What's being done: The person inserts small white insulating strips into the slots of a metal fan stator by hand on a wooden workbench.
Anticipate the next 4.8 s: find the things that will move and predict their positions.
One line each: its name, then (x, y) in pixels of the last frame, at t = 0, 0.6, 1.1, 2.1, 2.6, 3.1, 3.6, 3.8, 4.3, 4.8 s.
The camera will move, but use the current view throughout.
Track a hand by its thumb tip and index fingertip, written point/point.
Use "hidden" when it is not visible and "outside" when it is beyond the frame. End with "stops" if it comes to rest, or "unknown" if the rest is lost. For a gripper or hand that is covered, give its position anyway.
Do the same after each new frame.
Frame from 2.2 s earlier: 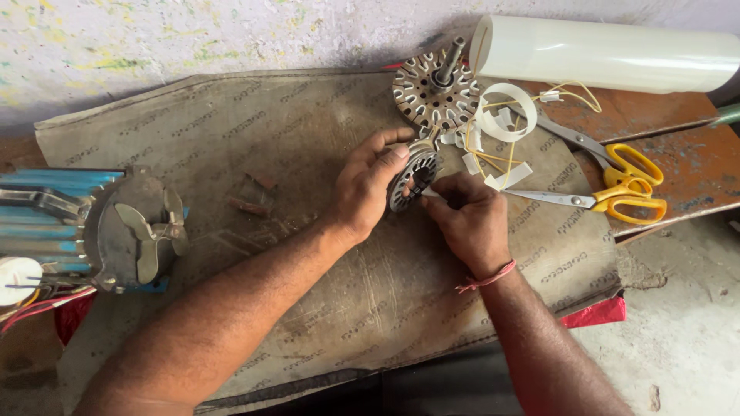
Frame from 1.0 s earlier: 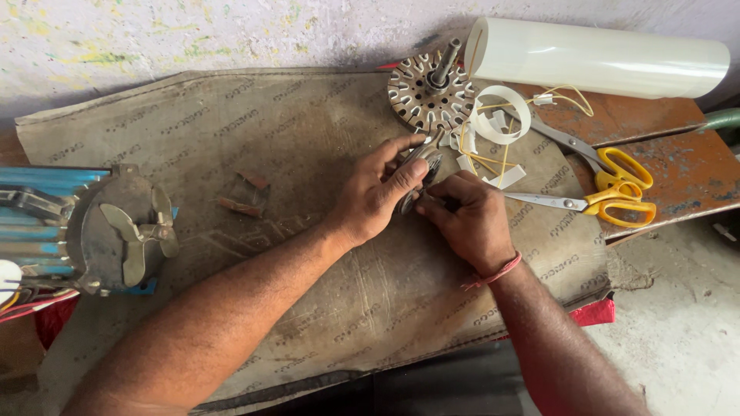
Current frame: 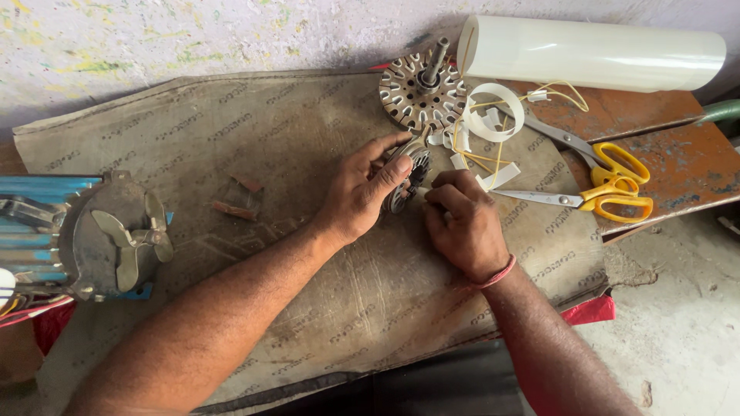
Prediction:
small ring-shaped metal stator: (407, 176) (408, 177) (406, 178) (412, 181) (429, 193) (414, 189) (415, 187) (415, 188) (417, 189) (409, 184)
left hand: (404, 162)/(409, 137) (403, 163)/(407, 137) (401, 159)/(407, 137) (389, 151)/(417, 142) (404, 167)/(407, 165) (405, 179)/(405, 185) (403, 178)/(402, 178) (408, 185)/(412, 179) (397, 185)/(408, 175) (397, 164)/(408, 132)
right hand: (429, 205)/(430, 198) (424, 206)/(433, 193) (433, 199)/(436, 193) (445, 202)/(438, 146) (453, 183)/(443, 137) (459, 198)/(443, 139) (455, 197)/(438, 138) (452, 198)/(440, 138) (451, 196)/(439, 139) (477, 183)/(519, 136)

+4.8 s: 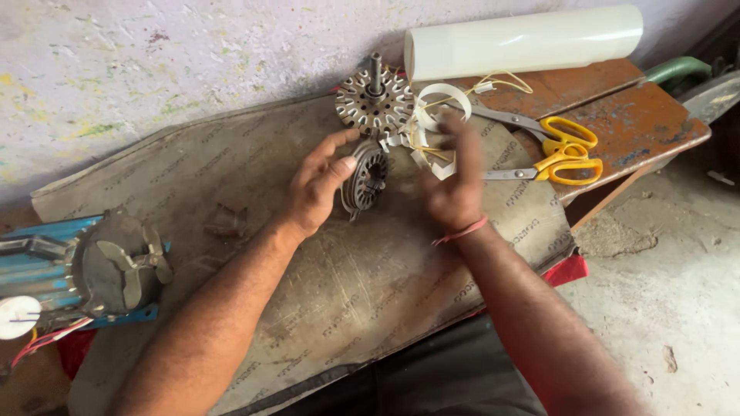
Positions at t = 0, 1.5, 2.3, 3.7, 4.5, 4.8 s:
small ring-shaped metal stator: (365, 178) (347, 188) (352, 187) (349, 177) stops
small white insulating strip: hidden hidden (367, 163) (376, 174) (368, 187) (366, 194)
left hand: (348, 162)/(358, 134) (333, 162)/(351, 152) (351, 175)/(359, 162) (346, 160)/(343, 137) (341, 162)/(351, 139) (342, 162)/(351, 139)
right hand: (427, 167)/(445, 119) (409, 173)/(391, 156) (381, 161)/(383, 161) (377, 183)/(385, 172) (371, 193)/(377, 190) (370, 200)/(369, 191)

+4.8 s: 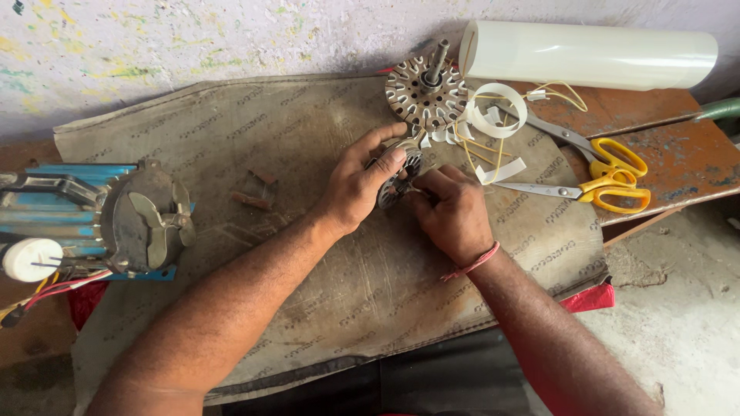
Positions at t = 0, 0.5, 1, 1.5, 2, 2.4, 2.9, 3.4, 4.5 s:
small ring-shaped metal stator: (399, 173) (399, 172) (399, 172) (398, 173) (399, 173) (400, 173) (400, 174) (406, 176) (423, 157)
left hand: (400, 152)/(407, 129) (403, 154)/(409, 133) (401, 152)/(409, 132) (401, 151)/(407, 130) (401, 154)/(409, 135) (402, 153)/(411, 136) (401, 154)/(410, 138) (400, 158)/(412, 123) (405, 158)/(411, 160)
right hand: (416, 196)/(418, 187) (413, 199)/(412, 189) (415, 199)/(427, 197) (427, 197)/(424, 192) (428, 200)/(418, 193) (423, 189)/(439, 183) (420, 186)/(439, 183) (435, 174)/(450, 130) (436, 158)/(455, 120)

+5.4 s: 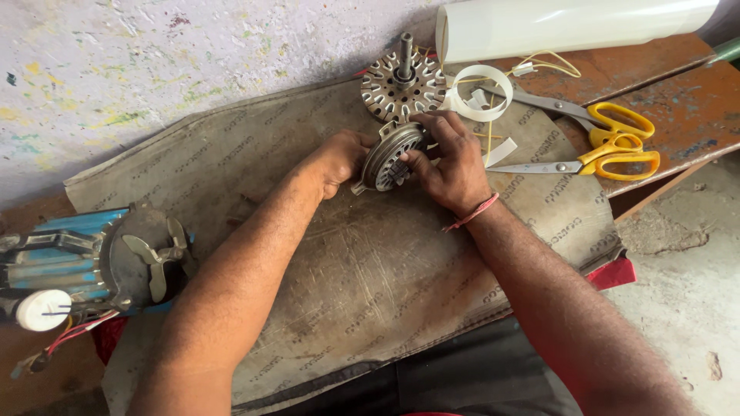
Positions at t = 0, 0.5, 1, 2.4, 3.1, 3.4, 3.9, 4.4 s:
small ring-shaped metal stator: (393, 157) (395, 154) (401, 152) (397, 153) (360, 168) (355, 166) (361, 174) (356, 177)
small white insulating strip: hidden hidden hidden hidden (394, 140) (394, 140) (391, 152) (387, 166)
left hand: (381, 157)/(392, 156) (374, 133)/(388, 160) (390, 141)/(396, 153) (383, 138)/(394, 148) (361, 135)/(365, 129) (353, 129)/(360, 136) (359, 137)/(360, 140) (374, 157)/(372, 155)
right hand: (401, 155)/(412, 119) (402, 154)/(415, 116) (404, 153)/(415, 116) (409, 180)/(414, 114) (444, 135)/(445, 126) (409, 171)/(393, 154) (410, 174)/(396, 153) (395, 168)/(396, 166)

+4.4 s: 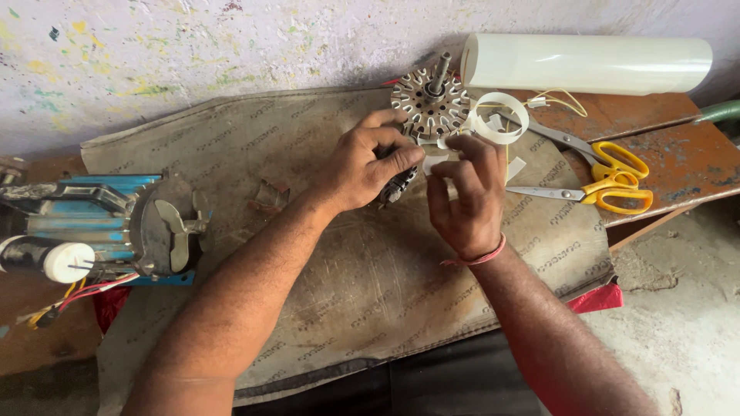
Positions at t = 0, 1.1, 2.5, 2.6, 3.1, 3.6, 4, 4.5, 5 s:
small white insulating strip: (434, 165) (417, 195) (396, 201) (397, 201) (401, 198) (405, 195) (403, 194) hidden hidden
left hand: (419, 157)/(413, 155) (410, 156)/(409, 145) (407, 144)/(400, 155) (408, 143)/(399, 156) (407, 143)/(398, 156) (406, 139)/(392, 155) (405, 140)/(391, 158) (404, 141)/(388, 160) (406, 143)/(394, 156)
right hand: (440, 168)/(445, 166) (413, 206)/(424, 189) (404, 201)/(402, 191) (404, 203)/(399, 191) (398, 204)/(408, 196) (415, 206)/(423, 198) (412, 199)/(414, 194) (404, 196)/(409, 191) (404, 200)/(409, 193)

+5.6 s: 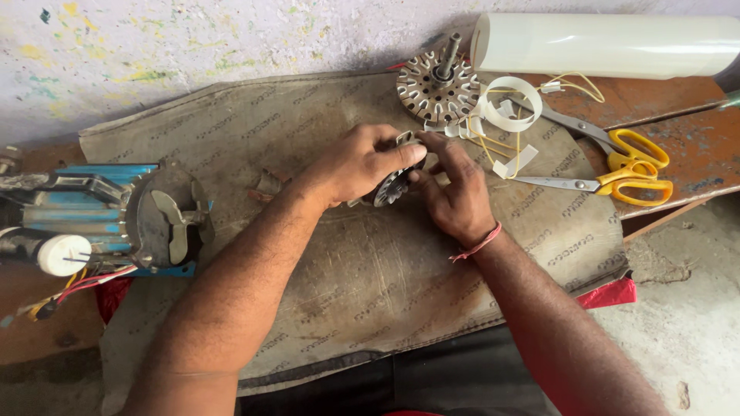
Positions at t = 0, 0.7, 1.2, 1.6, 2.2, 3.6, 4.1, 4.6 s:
small ring-shaped metal stator: (394, 176) (396, 167) (394, 165) (395, 165) (398, 160) (379, 168) (375, 165) (381, 163)
round slotted stator with shaft: (438, 87) (438, 87) (438, 87) (438, 87) (438, 87) (427, 87) (422, 83) (422, 83)
left hand: (420, 152)/(409, 157) (412, 138)/(404, 159) (410, 135)/(403, 163) (412, 138)/(399, 168) (407, 134)/(401, 151) (393, 147)/(391, 130) (388, 141)/(386, 125) (388, 138)/(387, 125)
right hand: (414, 175)/(421, 134) (416, 201)/(413, 189) (416, 203)/(408, 189) (417, 208)/(408, 188) (474, 177)/(477, 160) (421, 46)/(435, 49) (441, 43)/(459, 44) (437, 168)/(435, 149)

